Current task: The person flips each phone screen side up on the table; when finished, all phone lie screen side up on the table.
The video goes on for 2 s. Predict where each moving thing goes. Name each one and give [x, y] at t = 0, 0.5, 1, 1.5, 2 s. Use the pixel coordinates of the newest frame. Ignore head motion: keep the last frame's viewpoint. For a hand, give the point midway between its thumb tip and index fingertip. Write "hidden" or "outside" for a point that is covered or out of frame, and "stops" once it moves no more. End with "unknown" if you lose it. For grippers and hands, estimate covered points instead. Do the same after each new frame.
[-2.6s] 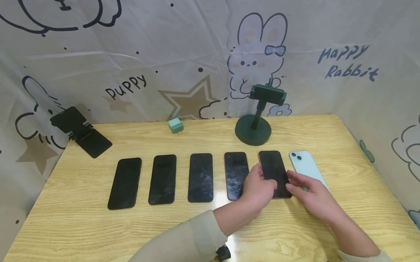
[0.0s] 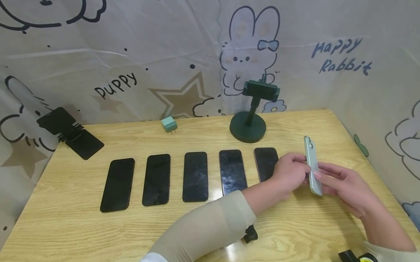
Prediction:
left hand: [307, 162] [303, 162] [296, 159] [297, 164] [302, 170]

